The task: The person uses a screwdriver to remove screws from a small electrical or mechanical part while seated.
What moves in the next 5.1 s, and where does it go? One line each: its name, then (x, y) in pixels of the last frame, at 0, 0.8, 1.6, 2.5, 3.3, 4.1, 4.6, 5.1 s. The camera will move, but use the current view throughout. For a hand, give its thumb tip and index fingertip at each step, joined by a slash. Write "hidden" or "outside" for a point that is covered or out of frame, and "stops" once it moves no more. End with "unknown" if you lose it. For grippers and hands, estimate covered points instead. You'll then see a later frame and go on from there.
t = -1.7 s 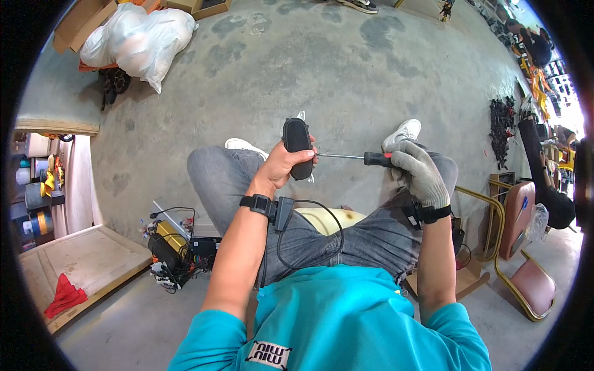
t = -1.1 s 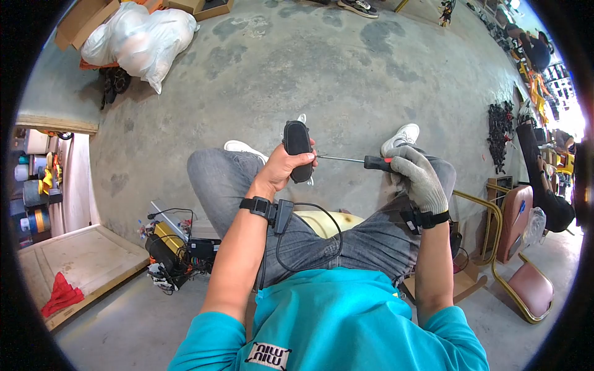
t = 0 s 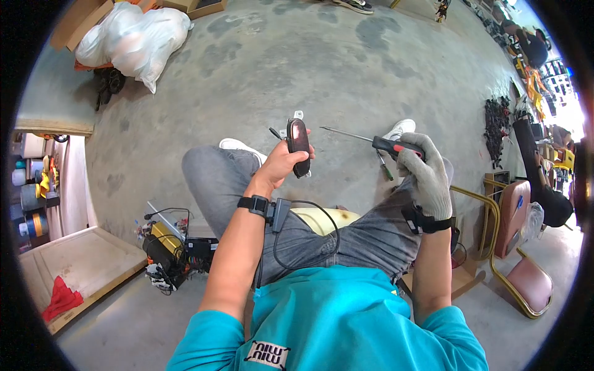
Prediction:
screwdriver with black and red handle: (374, 142) (356, 136) (354, 137) stops
left hand: (306, 155)/(308, 134) (308, 159)/(311, 152) (308, 162)/(312, 147) (307, 163)/(307, 158) stops
right hand: (404, 153)/(402, 140) (384, 148)/(384, 133) (381, 155)/(384, 133) (383, 149)/(389, 130) (383, 151)/(388, 137) stops

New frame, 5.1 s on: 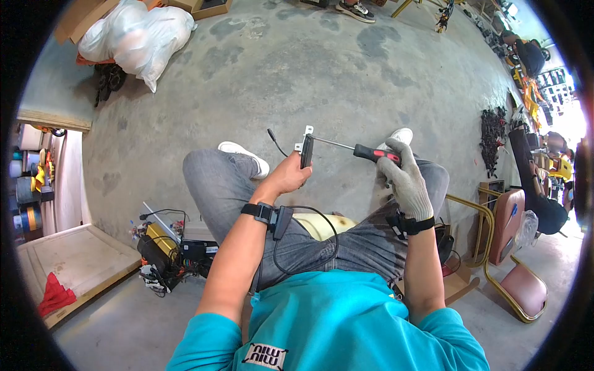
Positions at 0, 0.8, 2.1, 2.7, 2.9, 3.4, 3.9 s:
black oval device with metal brackets and cable: (306, 157) (307, 157) (306, 157) (306, 157) (306, 156) (304, 156) (290, 153)
screwdriver with black and red handle: (356, 149) (357, 153) (356, 153) (356, 154) (356, 153) (354, 149) (360, 136)
left hand: (309, 171)/(307, 166) (309, 171)/(307, 164) (309, 171)/(308, 165) (308, 171)/(306, 167) (308, 170)/(306, 165) (307, 169)/(305, 164) (295, 159)/(291, 154)
right hand: (382, 161)/(388, 146) (384, 159)/(385, 149) (383, 159)/(388, 148) (382, 159)/(387, 149) (383, 157)/(385, 148) (381, 155)/(376, 153) (380, 134)/(375, 139)

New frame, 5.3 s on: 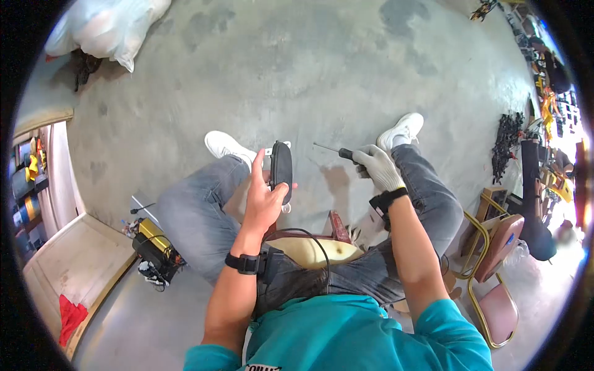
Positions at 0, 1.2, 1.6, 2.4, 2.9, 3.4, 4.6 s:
black oval device with metal brackets and cable: (281, 173) (286, 201) (286, 199) (289, 198) (290, 199) (292, 200) (295, 207)
screwdriver with black and red handle: (345, 154) (352, 245) (352, 247) (357, 255) (357, 255) (357, 256) (378, 259)
left hand: (280, 184)/(261, 152) (289, 205)/(296, 197) (289, 204)/(295, 199) (294, 203)/(299, 198) (297, 206)/(302, 203) (297, 206)/(300, 204) (275, 220)/(293, 188)
right hand: (352, 152)/(352, 154) (383, 255)/(372, 245) (382, 258)/(372, 249) (385, 271)/(380, 250) (381, 274)/(380, 251) (384, 273)/(387, 251) (405, 279)/(406, 258)

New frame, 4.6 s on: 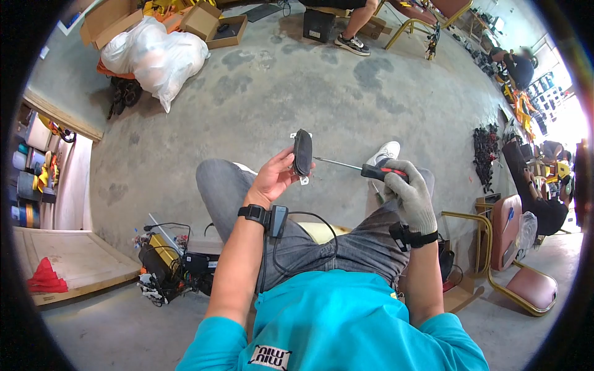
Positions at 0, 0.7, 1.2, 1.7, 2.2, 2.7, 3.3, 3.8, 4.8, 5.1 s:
black oval device with metal brackets and cable: (303, 153) (303, 153) (306, 156) (308, 160) (308, 162) (308, 164) stops
screwdriver with black and red handle: (363, 170) (359, 174) (355, 178) (354, 179) (353, 180) (353, 179) (353, 181) stops
left hand: (290, 154)/(300, 146) (292, 158)/(301, 146) (293, 159)/(304, 149) (295, 161)/(305, 156) (297, 162)/(306, 158) (299, 162)/(307, 160) (300, 162)/(307, 160) (303, 165)/(306, 161) stops

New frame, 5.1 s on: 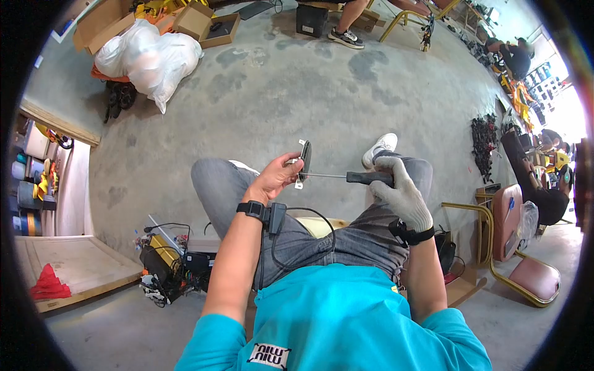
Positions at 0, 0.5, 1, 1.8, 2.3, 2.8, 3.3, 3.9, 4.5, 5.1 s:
black oval device with metal brackets and cable: (305, 161) (306, 162) (306, 161) (305, 161) (305, 161) (303, 162) (298, 154) (294, 157) (302, 155) (322, 149)
screwdriver with black and red handle: (349, 177) (350, 177) (349, 181) (349, 177) (349, 178) (355, 174) (383, 151) (334, 168) (332, 166) (358, 154)
left hand: (299, 160)/(301, 156) (301, 161)/(302, 155) (300, 161)/(302, 154) (299, 160)/(299, 154) (300, 160)/(301, 155) (303, 162)/(298, 153) (289, 155)/(299, 147) (294, 157)/(295, 147) (290, 152)/(295, 146) (277, 141)/(305, 150)
right hand: (376, 178)/(379, 163) (374, 178)/(378, 166) (372, 181)/(374, 173) (374, 183)/(376, 172) (374, 181)/(375, 172) (380, 173)/(378, 170) (382, 157)/(372, 157) (318, 174)/(316, 174) (314, 174)/(313, 172) (344, 156)/(339, 151)

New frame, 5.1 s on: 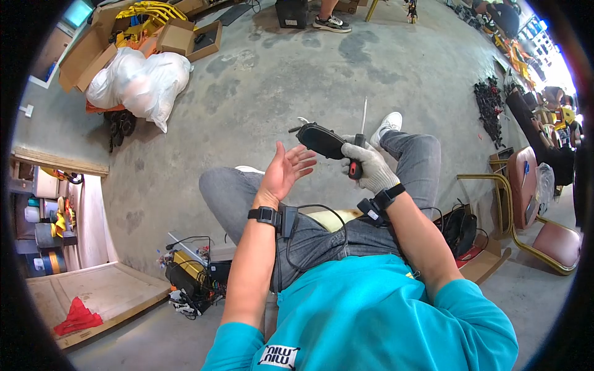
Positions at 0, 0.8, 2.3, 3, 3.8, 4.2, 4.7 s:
black oval device with metal brackets and cable: (322, 141) (318, 163) (287, 136) (287, 141) (289, 148) (293, 148) (295, 151)
screwdriver with black and red handle: (359, 140) (339, 121) (334, 167) (342, 138) (354, 158) (358, 161) (357, 162)
left hand: (275, 141)/(305, 145) (306, 159)/(322, 166) (283, 136)/(293, 140) (285, 143)/(294, 143) (288, 154)/(298, 150) (289, 155)/(302, 150) (291, 158)/(305, 152)
right hand: (345, 145)/(340, 140) (330, 145)/(324, 132) (332, 171)/(338, 176) (350, 139)/(350, 140) (377, 156)/(373, 156) (381, 153)/(376, 161) (381, 153)/(375, 161)

